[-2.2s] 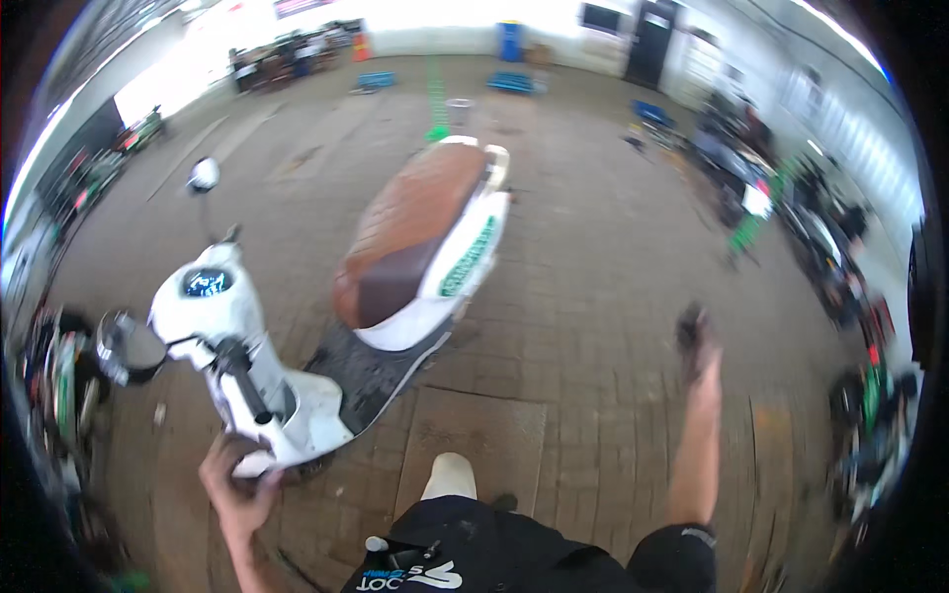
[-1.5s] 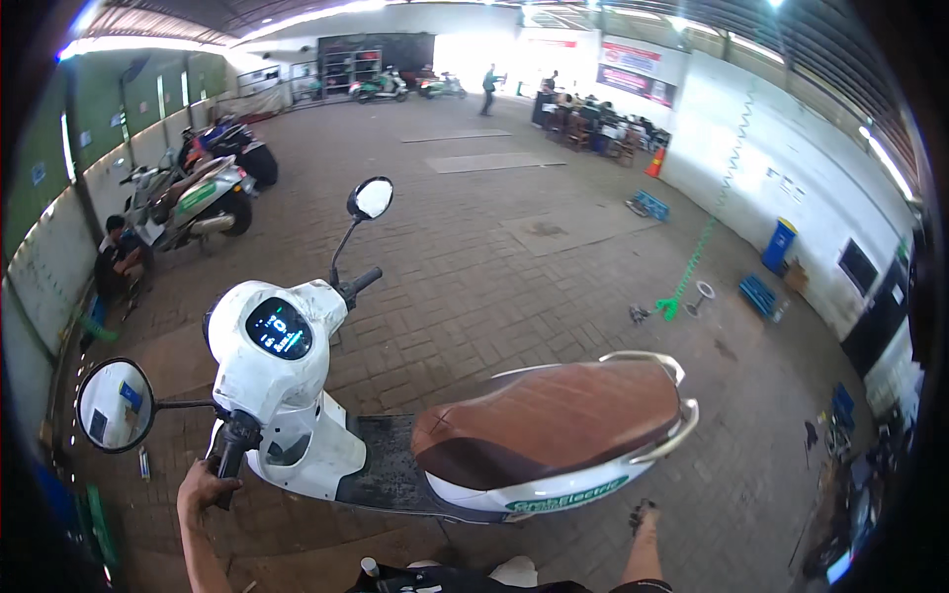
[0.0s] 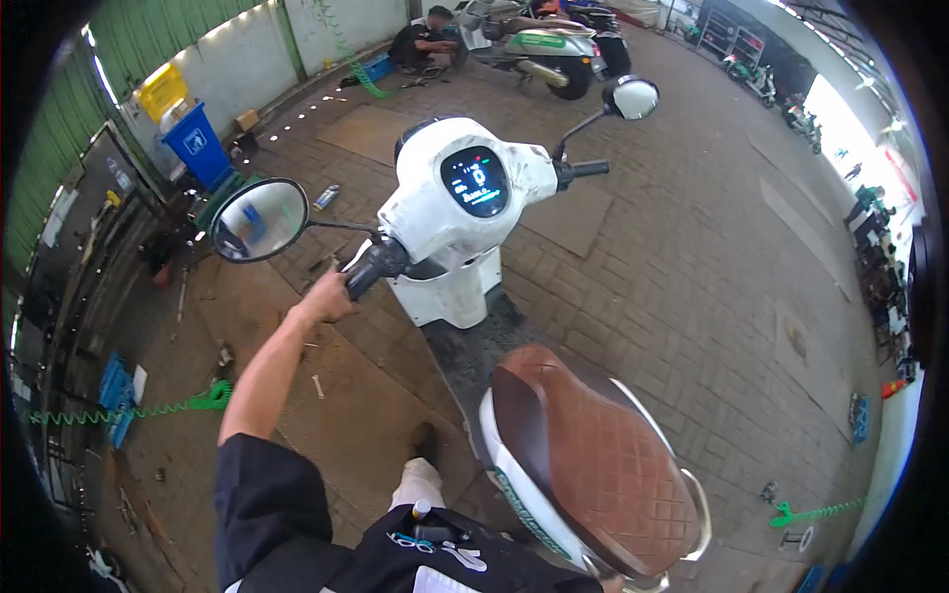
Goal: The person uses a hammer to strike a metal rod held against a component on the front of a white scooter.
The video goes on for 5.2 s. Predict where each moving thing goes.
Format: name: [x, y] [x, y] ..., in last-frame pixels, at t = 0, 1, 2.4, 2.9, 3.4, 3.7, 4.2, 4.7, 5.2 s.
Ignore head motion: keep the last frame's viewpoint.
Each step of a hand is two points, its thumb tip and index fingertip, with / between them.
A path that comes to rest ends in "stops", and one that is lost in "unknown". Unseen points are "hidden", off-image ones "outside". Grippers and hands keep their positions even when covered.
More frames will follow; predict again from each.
white scooter with brown seat: [482, 338] [454, 272] [478, 260] [487, 253] [478, 245] [472, 250] [483, 247] [484, 249] [483, 238]
left hand: [360, 307]/[347, 290] [379, 363]/[367, 332] [366, 312]/[353, 297] [371, 309]/[354, 305] [359, 297]/[346, 290] [351, 291]/[338, 280] [358, 292]/[337, 272] [374, 288]/[347, 271] [372, 299]/[336, 283]
right hand: [667, 547]/[657, 550] [590, 188]/[586, 150] [558, 205]/[546, 193] [566, 199]/[553, 181] [560, 193]/[552, 176] [556, 210]/[548, 195] [561, 197]/[555, 183] [561, 205]/[549, 185] [557, 190]/[550, 179]

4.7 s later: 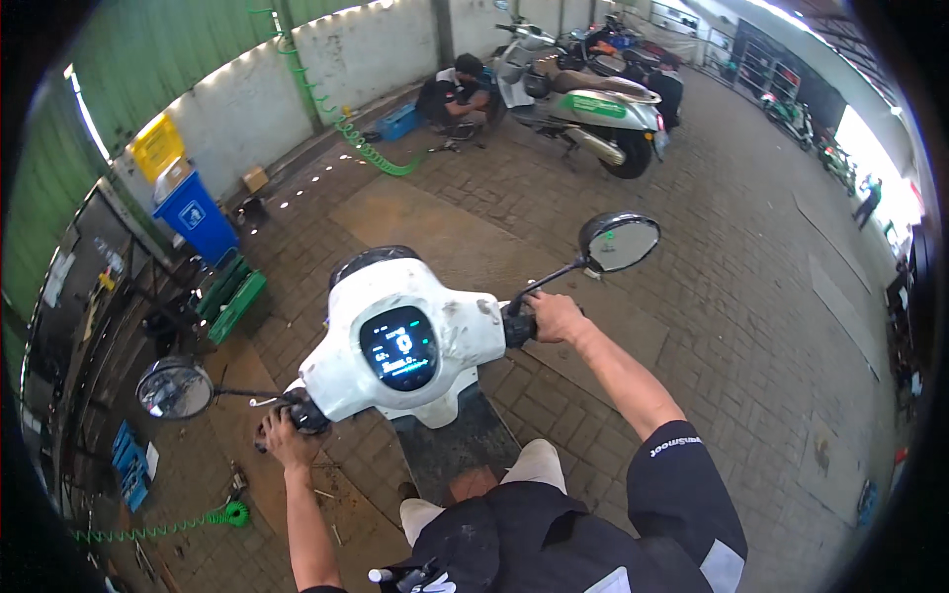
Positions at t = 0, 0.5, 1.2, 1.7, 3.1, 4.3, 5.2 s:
white scooter with brown seat: [427, 400] [425, 390] [653, 589] hidden hidden hidden hidden
right hand: [540, 325]/[527, 300] [535, 308]/[527, 294] [812, 288]/[794, 250] unknown

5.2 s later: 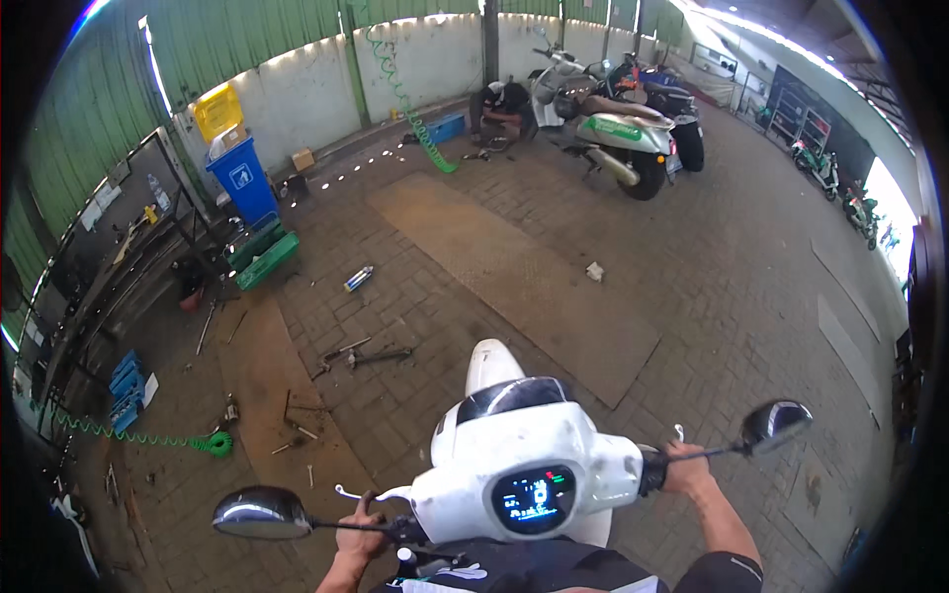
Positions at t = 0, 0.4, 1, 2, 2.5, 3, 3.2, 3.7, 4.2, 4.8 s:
white scooter with brown seat: [519, 489] [520, 523] [497, 494] [508, 532] [515, 543] [500, 521] [509, 519] [492, 482] [490, 483] [500, 498]
left hand: [387, 534]/[384, 522] [379, 526]/[366, 506] [380, 535]/[368, 509] [381, 553]/[367, 528] [384, 551]/[371, 535] [385, 535]/[369, 514] [380, 535]/[366, 516] [367, 528]/[362, 516] [381, 534]/[368, 524] [387, 537]/[378, 518]
right hand: [662, 483]/[666, 460] [664, 474]/[667, 455] [642, 482]/[644, 459] [653, 486]/[655, 466] [657, 476]/[654, 449] [646, 460]/[641, 435] [649, 459]/[644, 435] [640, 461]/[635, 427] [640, 450]/[634, 423] [640, 446]/[632, 417]

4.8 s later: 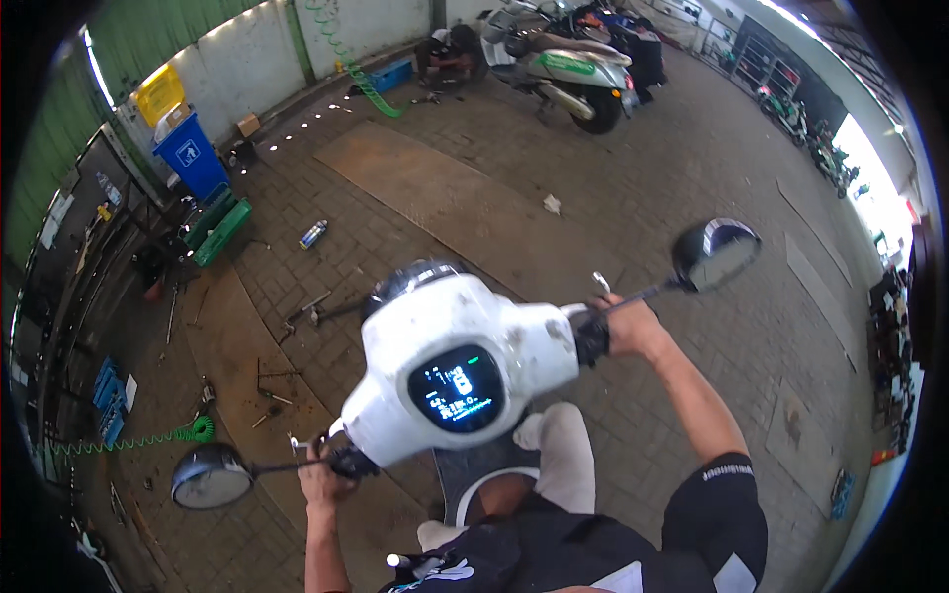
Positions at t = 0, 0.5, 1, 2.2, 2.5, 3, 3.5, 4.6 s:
white scooter with brown seat: [463, 408] [510, 498] [512, 500] [563, 581] [572, 584] [531, 528] [515, 506] [503, 516]
left hand: [355, 471]/[342, 450] [379, 534]/[362, 515] [385, 542]/[359, 533] outside outside [372, 574]/[356, 557] [362, 535]/[347, 512] [375, 544]/[349, 515]
right hand: [604, 341]/[591, 311] [650, 427]/[647, 404] [648, 446]/[645, 407] [692, 534]/[693, 505] [690, 530]/[694, 503] [666, 459]/[668, 436] [654, 454]/[652, 428] [650, 453]/[652, 425]

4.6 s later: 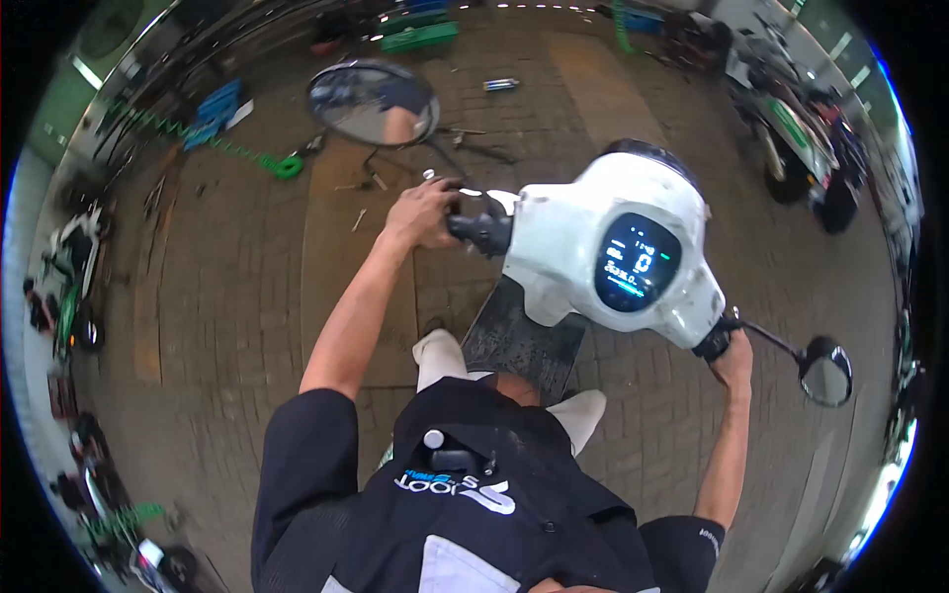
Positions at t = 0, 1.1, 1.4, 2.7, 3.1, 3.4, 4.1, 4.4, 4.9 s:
white scooter with brown seat: [571, 304] [565, 315] [568, 305] [590, 260] stops
hammer with dark green handle: [483, 150] [483, 150] [483, 150] [483, 150] [483, 150] [483, 150] [483, 150] [483, 150] [512, 165]
long metal rod with black handle: [460, 132] [460, 132] [460, 132] [460, 132] [460, 132] [460, 132] [460, 132] [460, 132] [464, 110]
left hand: [453, 239]/[458, 197] [451, 244]/[453, 199] [457, 246]/[460, 199] [329, 235]/[328, 233] [289, 270]/[287, 274] [281, 268]/[282, 271] [411, 128]/[409, 128] [447, 139]/[451, 132] [466, 119]/[472, 114]
right hand: [707, 345]/[723, 318] [705, 344]/[721, 315] [713, 349]/[731, 321] [333, 216]/[336, 213] [390, 162]/[396, 157] [434, 189]/[443, 189] [480, 147]/[486, 151] [485, 157]/[491, 155] [499, 158]/[501, 162]

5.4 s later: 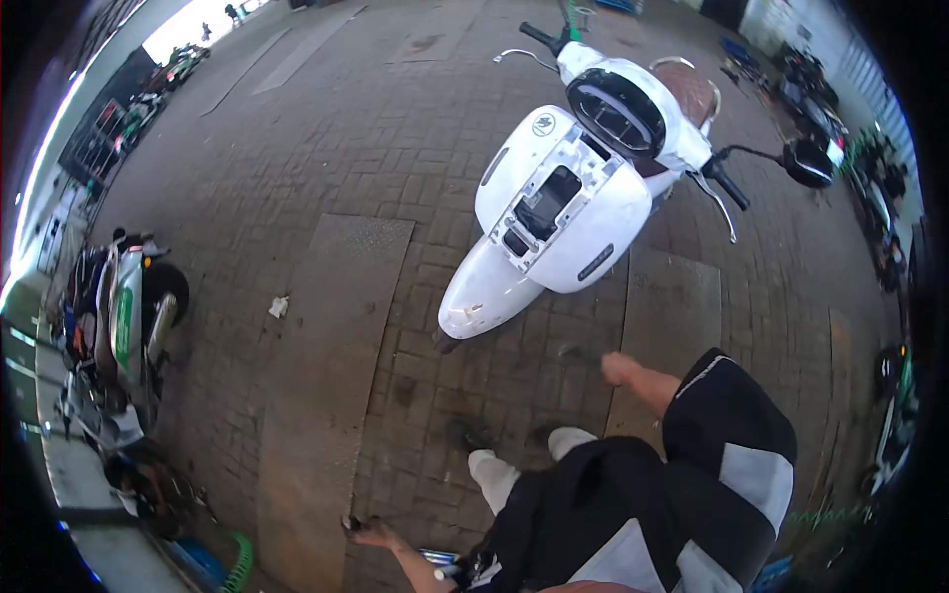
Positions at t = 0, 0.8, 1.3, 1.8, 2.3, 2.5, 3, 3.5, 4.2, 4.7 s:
hammer with dark green handle: [589, 359] [539, 455] [477, 407] [465, 345] [433, 316] [427, 300] [425, 285] [421, 284] [384, 257] [418, 281]
long metal rod with black handle: [353, 522] [440, 69] [541, 42] [549, 28] [555, 32] [546, 38] [525, 53] [529, 53] [496, 225] [560, 234]
left hand: [359, 510]/[347, 513] [510, 78]/[506, 58] [525, 49]/[524, 38] [535, 36]/[533, 26] [561, 47]/[561, 36] [574, 51]/[578, 40] [578, 59]/[577, 54] [548, 70]/[547, 62] [448, 264]/[456, 269] [532, 275]/[542, 275]
right hand: [610, 378]/[612, 376] [528, 465]/[532, 472] [479, 396]/[481, 403] [464, 326]/[479, 343] [435, 298]/[446, 320] [429, 281]/[435, 305] [427, 270]/[432, 294] stops

